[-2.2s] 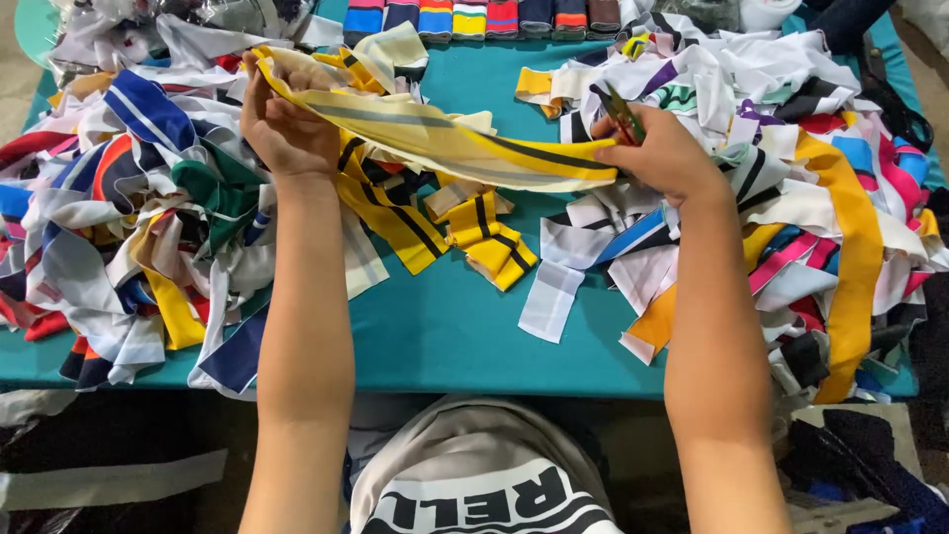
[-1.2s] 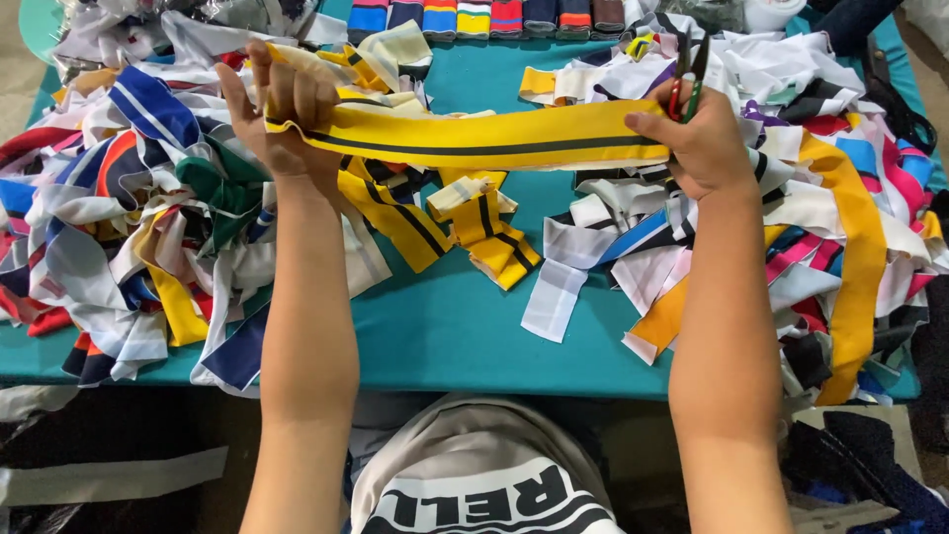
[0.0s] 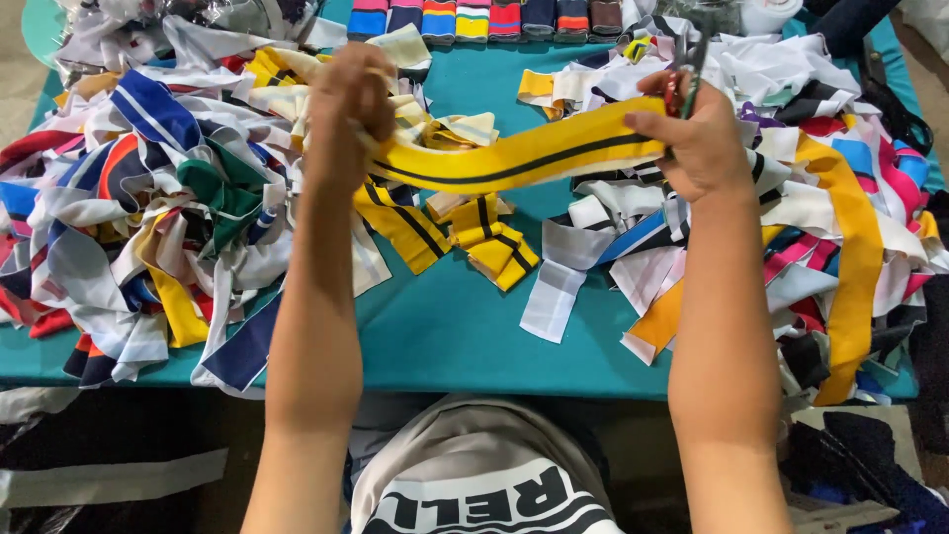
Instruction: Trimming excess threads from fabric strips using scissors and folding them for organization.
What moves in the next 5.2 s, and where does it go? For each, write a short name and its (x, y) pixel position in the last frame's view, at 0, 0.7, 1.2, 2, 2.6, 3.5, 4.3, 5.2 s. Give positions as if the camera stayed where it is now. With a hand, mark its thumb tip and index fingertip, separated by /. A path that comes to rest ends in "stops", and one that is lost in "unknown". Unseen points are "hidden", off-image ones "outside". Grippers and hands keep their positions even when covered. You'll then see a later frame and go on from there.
thread snips with red and green handles: (687, 77) (564, 128) (571, 125) (557, 145) (555, 156) stops
yellow fabric strip with black stripe: (497, 163) (500, 173) (508, 180) (484, 159) (492, 173) stops
left hand: (348, 67)/(391, 78) (547, 192)/(552, 130) (544, 191)/(554, 159) (489, 120)/(487, 110) (515, 141)/(513, 128) (499, 130)/(500, 113) (500, 131)/(502, 115) (510, 148)/(513, 132)
right hand: (628, 117)/(644, 88) (525, 195)/(530, 146) (535, 186)/(538, 149) (563, 117)/(541, 179) (553, 125)/(543, 178) (557, 125)/(549, 178) stops

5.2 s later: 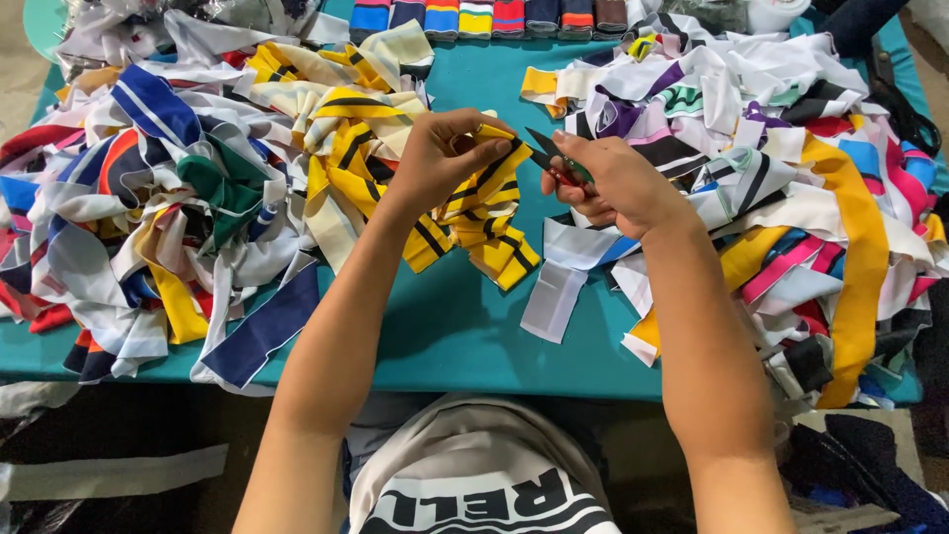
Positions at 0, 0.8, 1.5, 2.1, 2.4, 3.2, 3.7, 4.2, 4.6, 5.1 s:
thread snips with red and green handles: (558, 160) (549, 162) (545, 166) (565, 112) (556, 127) (521, 175) (519, 151) (563, 134) (556, 130) (554, 129)
yellow fabric strip with black stripe: (489, 174) (496, 176) (500, 180) (427, 126) (400, 125) (317, 123) stops
yellow fabric strip with black stripe: (495, 239) (495, 239) (495, 239) (495, 239) (495, 239) (485, 217) (475, 182) (507, 180) (487, 188) (490, 194)
left hand: (511, 146)/(514, 129) (516, 162)/(521, 146) (527, 173)/(511, 183) (395, 54)/(408, 54) unknown
right hand: (562, 127)/(547, 181) (546, 132)/(541, 182) (535, 138)/(539, 186) (549, 118)/(541, 153) (538, 132)/(542, 161) (503, 180)/(494, 175) (501, 169)/(493, 172) (529, 172)/(525, 158) (511, 166)/(514, 115) (512, 146)/(518, 157)

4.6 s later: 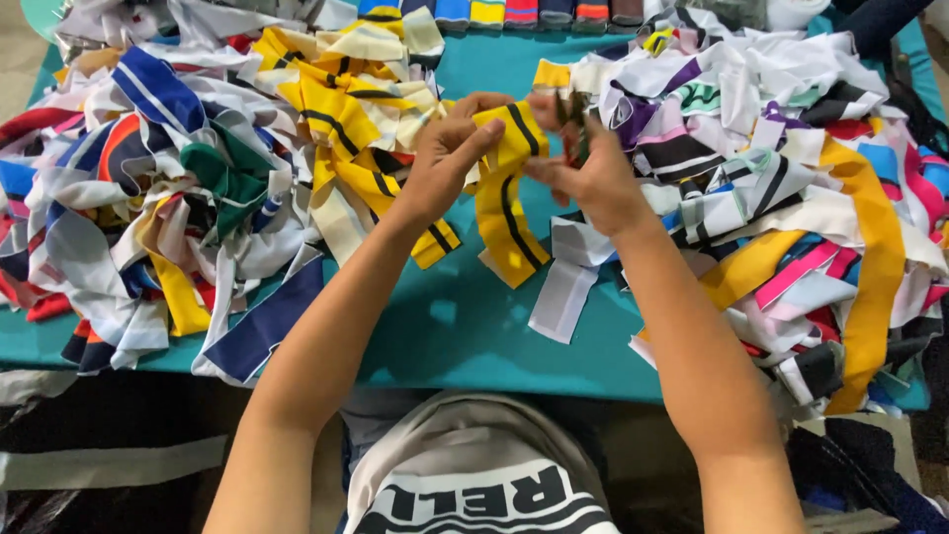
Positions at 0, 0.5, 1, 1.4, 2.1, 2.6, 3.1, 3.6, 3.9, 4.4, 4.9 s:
thread snips with red and green handles: (572, 128) (570, 126) (561, 134) (533, 158) (537, 148) (569, 128) (572, 128) (585, 122) (589, 119) (584, 126) (612, 115)
yellow fabric strip with black stripe: (504, 185) (505, 191) (508, 190) (491, 184) (435, 173) (475, 189) (477, 197) (488, 191) (494, 178) (493, 176) (544, 123)
left hand: (499, 125)/(501, 155) (503, 133)/(500, 89) (488, 117)/(491, 115) (456, 90)/(461, 98) (413, 72)/(416, 72) (514, 144)/(508, 137) (519, 160)/(517, 143) (514, 159)/(515, 156) (500, 131)/(507, 138) (492, 127)/(500, 60) (526, 65)/outside
right hand: (525, 163)/(530, 111) (527, 142)/(532, 154) (518, 158)/(526, 163) (504, 195)/(511, 198) (498, 170)/(502, 152) (519, 147)/(519, 132) (526, 154)/(521, 151) (540, 148)/(537, 151) (548, 124)/(540, 138) (552, 130)/(543, 100) (605, 119)/(569, 82)

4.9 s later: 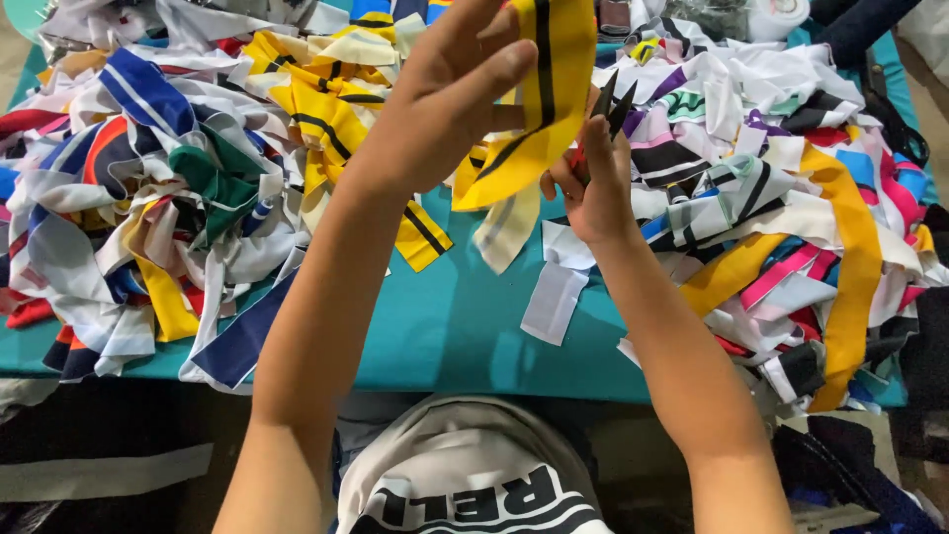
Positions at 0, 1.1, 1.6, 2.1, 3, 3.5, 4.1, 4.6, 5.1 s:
thread snips with red and green handles: (605, 119) (554, 150) (589, 146) (584, 163) (569, 157) (489, 167) (490, 169) (486, 167) (481, 165)
yellow fabric strip with black stripe: (541, 126) (464, 97) (450, 95) (445, 92) (410, 107) (353, 117) (345, 93) stops
right hand: (598, 123)/(563, 87) (516, 188)/(517, 187) (560, 188)/(563, 189) (579, 203)/(571, 195) (545, 191)/(547, 181) (467, 205)/(463, 176) (464, 191)/(463, 188) (455, 188)/(452, 187) (457, 185)/(454, 188)

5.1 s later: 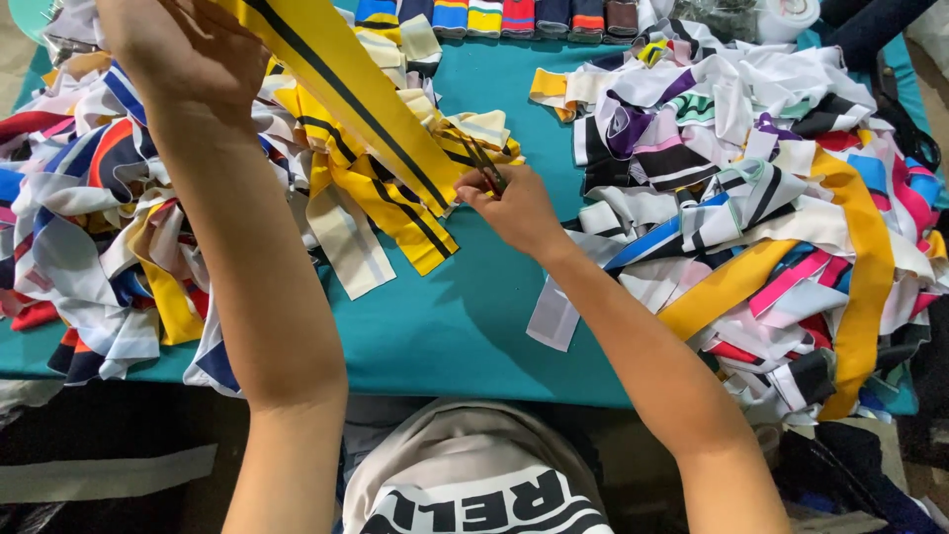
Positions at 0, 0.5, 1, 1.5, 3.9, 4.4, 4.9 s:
thread snips with red and green handles: (483, 168) (474, 175) (476, 179) (556, 143) (805, 71) (783, 72) (688, 99)
yellow fabric strip with black stripe: (348, 92) (347, 91) (348, 92) (368, 96) (506, 42) (509, 71) (502, 180)
right hand: (459, 188)/(456, 191) (446, 189)/(458, 190) (450, 196)/(471, 179) (520, 164)/(527, 148) (741, 89)/(746, 64) (722, 91)/(732, 64) (644, 145)/(642, 116)

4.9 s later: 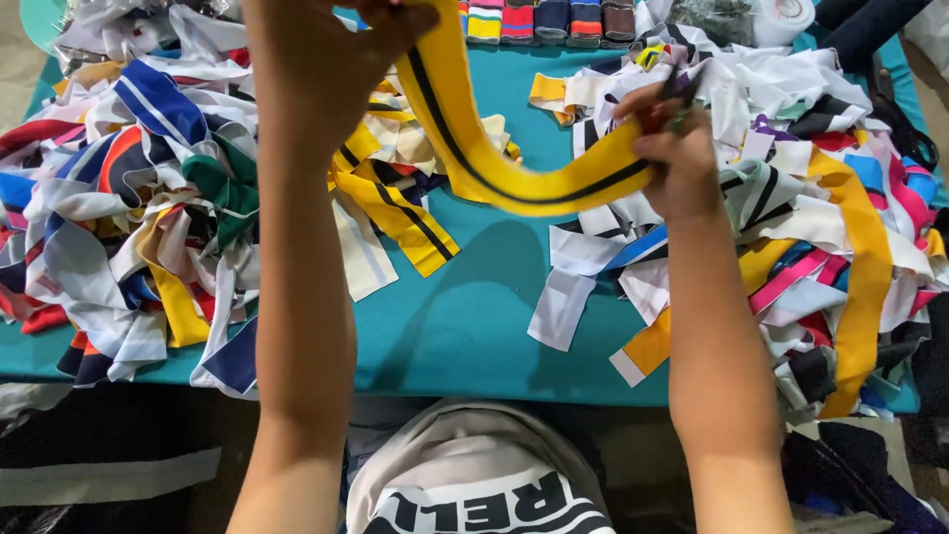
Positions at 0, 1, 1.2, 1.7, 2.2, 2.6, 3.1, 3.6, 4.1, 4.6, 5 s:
thread snips with red and green handles: (678, 98) (593, 147) (615, 143) (595, 122) (603, 117) (587, 142) (583, 152) (584, 152) (580, 146) (577, 149) (577, 153)
yellow fabric strip with black stripe: (497, 178) (496, 208) (501, 194) (512, 200) (506, 190) stops
left hand: (435, 14)/outside (548, 149)/(564, 119) (547, 147)/(548, 137) (552, 156)/(551, 157) (542, 144)/(545, 140) (524, 122)/(529, 115) (528, 126)/(533, 119) (530, 127)/(535, 116) (535, 135)/(536, 133) (533, 138)/(536, 132) (537, 144)/(542, 137)
right hand: (635, 144)/(633, 115) (551, 144)/(559, 149) (569, 133)/(572, 148) (557, 135)/(562, 151) (566, 125)/(564, 137) (602, 110)/(568, 169) (586, 121)/(567, 185) (589, 124)/(571, 183) (582, 122)/(572, 174) (577, 125)/(568, 178) (574, 129)/(573, 178)

